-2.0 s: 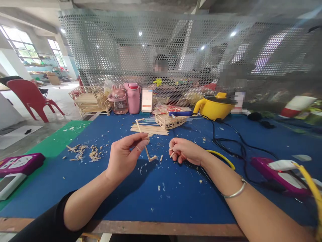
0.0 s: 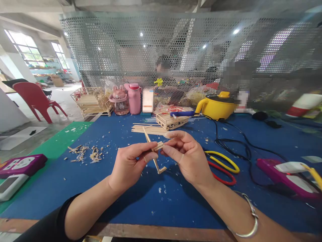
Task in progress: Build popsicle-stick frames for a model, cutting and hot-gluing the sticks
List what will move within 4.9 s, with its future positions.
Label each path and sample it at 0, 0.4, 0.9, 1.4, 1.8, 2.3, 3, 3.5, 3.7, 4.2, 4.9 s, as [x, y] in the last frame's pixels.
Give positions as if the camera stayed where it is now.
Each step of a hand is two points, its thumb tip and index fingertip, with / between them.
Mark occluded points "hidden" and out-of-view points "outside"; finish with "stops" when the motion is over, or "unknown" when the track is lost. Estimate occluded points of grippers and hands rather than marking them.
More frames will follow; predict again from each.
wooden stick frame: [152, 151] [154, 148] [155, 149] [150, 145] [149, 147] [145, 149] [148, 158] [148, 159] [148, 159] [148, 158] [146, 154]
blue hot glue gun: [183, 114] [183, 114] [183, 114] [183, 114] [183, 114] [180, 112] [194, 131] [177, 141] [175, 140] [179, 138] [179, 109]
left hand: [157, 152]/[159, 145] [154, 152]/[156, 146] [154, 152]/[157, 146] [150, 147]/[151, 139] [148, 143]/[148, 136] [142, 136]/[138, 124] [143, 136]/[139, 130] [144, 136]/[139, 129] [145, 136]/[140, 130] [144, 135]/[139, 129] [143, 134]/[138, 128]
right hand: [163, 147]/[167, 136] [161, 149]/[165, 137] [165, 148]/[165, 138] [183, 138]/[182, 127] [188, 113]/[184, 111] [181, 117]/[179, 112] [186, 140]/[177, 136] [175, 154]/[167, 137] [174, 153]/[166, 136] [178, 150]/[171, 134] [176, 114]/[177, 108]

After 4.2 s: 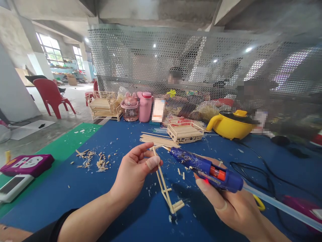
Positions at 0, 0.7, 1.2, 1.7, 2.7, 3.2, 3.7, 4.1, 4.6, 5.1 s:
wooden stick frame: [163, 181] [161, 176] [159, 173] [164, 177] [168, 180] [169, 182] stops
blue hot glue gun: [207, 169] [196, 127] [190, 130] [193, 132] stops
short wooden stick piece: hidden hidden hidden hidden [180, 162] [174, 167] stops
left hand: [161, 154]/[153, 144] [159, 152]/[152, 143] [160, 156]/[155, 143] [164, 164]/[159, 149] [170, 169]/[166, 155] [171, 172]/[168, 157] [172, 173]/[169, 158] stops
right hand: [198, 177]/[191, 157] [191, 131]/[191, 124] [195, 134]/[194, 130] [199, 180]/[183, 170] [189, 165]/[184, 162] [184, 167]/[182, 167] [182, 164]/[180, 166] [184, 163]/[184, 168] [181, 166]/[180, 164] [183, 166]/[182, 167]

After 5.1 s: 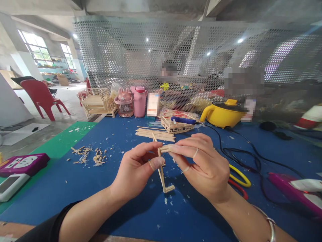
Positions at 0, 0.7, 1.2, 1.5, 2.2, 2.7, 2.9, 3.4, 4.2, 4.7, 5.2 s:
wooden stick frame: [161, 167] [161, 163] [161, 161] [161, 160] [160, 165] [161, 166] [161, 166] [161, 163] [173, 146] [172, 152] [169, 152]
left hand: [165, 159]/[164, 146] [165, 160]/[163, 147] [164, 161]/[164, 148] [164, 162]/[164, 148] [161, 163]/[162, 155] [162, 164]/[166, 157] [163, 163]/[166, 157] [161, 162]/[163, 154] [164, 148]/[162, 141] [166, 154]/[168, 147] [162, 150]/[161, 140]
right hand: [175, 150]/[172, 150] [174, 155]/[175, 139] [170, 152]/[171, 151] [169, 152]/[171, 148] [167, 157]/[173, 144] [167, 158]/[177, 137] [167, 158]/[176, 137] [171, 161]/[182, 133] [171, 155]/[182, 133] [172, 152]/[178, 139] [172, 151]/[171, 137]

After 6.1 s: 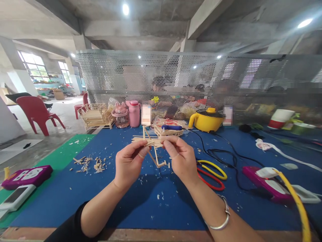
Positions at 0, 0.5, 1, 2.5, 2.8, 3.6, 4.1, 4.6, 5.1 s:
wooden stick frame: [153, 147] [152, 148] [154, 149] [150, 148] [148, 145] [153, 155] stops
left hand: [148, 148]/[147, 142] [150, 151]/[151, 145] [151, 153]/[152, 148] [149, 149]/[151, 143] [150, 151]/[154, 146] [151, 148]/[153, 139] [157, 162]/[154, 144] [154, 158]/[153, 146] [155, 161]/[153, 142]
right hand: [165, 141]/[162, 138] [158, 147]/[157, 141] [157, 148]/[154, 145] [164, 139]/[155, 147] [157, 143]/[156, 150] [161, 146]/[157, 143] [158, 150]/[153, 148] [158, 150]/[153, 148] [159, 148]/[152, 145]

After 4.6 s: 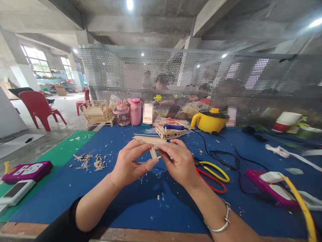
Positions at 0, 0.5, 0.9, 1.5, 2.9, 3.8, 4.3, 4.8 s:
wooden stick frame: [153, 155] [154, 155] [155, 169] [154, 165] [154, 163] [154, 152] [155, 152] [151, 147]
left hand: [156, 159]/[155, 146] [157, 162]/[155, 142] [155, 151]/[157, 139] [155, 153]/[156, 145] [151, 148]/[152, 144] [153, 151]/[154, 146] [153, 154]/[153, 150] [151, 152]/[150, 147]
right hand: [160, 150]/[155, 148] [161, 148]/[155, 144] [164, 149]/[158, 137] [158, 151]/[156, 146] [173, 140]/[166, 131] [158, 152]/[159, 141] [154, 152]/[156, 152] [160, 150]/[161, 138]

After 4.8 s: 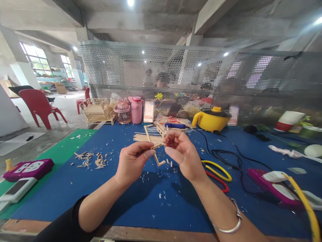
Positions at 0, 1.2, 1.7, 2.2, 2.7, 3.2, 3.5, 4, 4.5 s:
wooden stick frame: [153, 146] [155, 138] [156, 139] [158, 138] [161, 150] [159, 154] [157, 156] [160, 163] [158, 165]
left hand: [154, 150]/[152, 145] [150, 146]/[151, 142] [149, 146]/[150, 139] [149, 146]/[150, 139] [153, 150]/[154, 143] [155, 154]/[157, 146] [154, 153]/[159, 148] [156, 149]/[157, 142] [158, 150]/[157, 143]
right hand: [163, 148]/[164, 137] [161, 148]/[158, 151] [157, 150]/[155, 152] [155, 152]/[153, 152] [163, 149]/[161, 141] [162, 151]/[161, 150] [161, 150]/[160, 150] [162, 150]/[161, 144] [160, 149]/[158, 146]

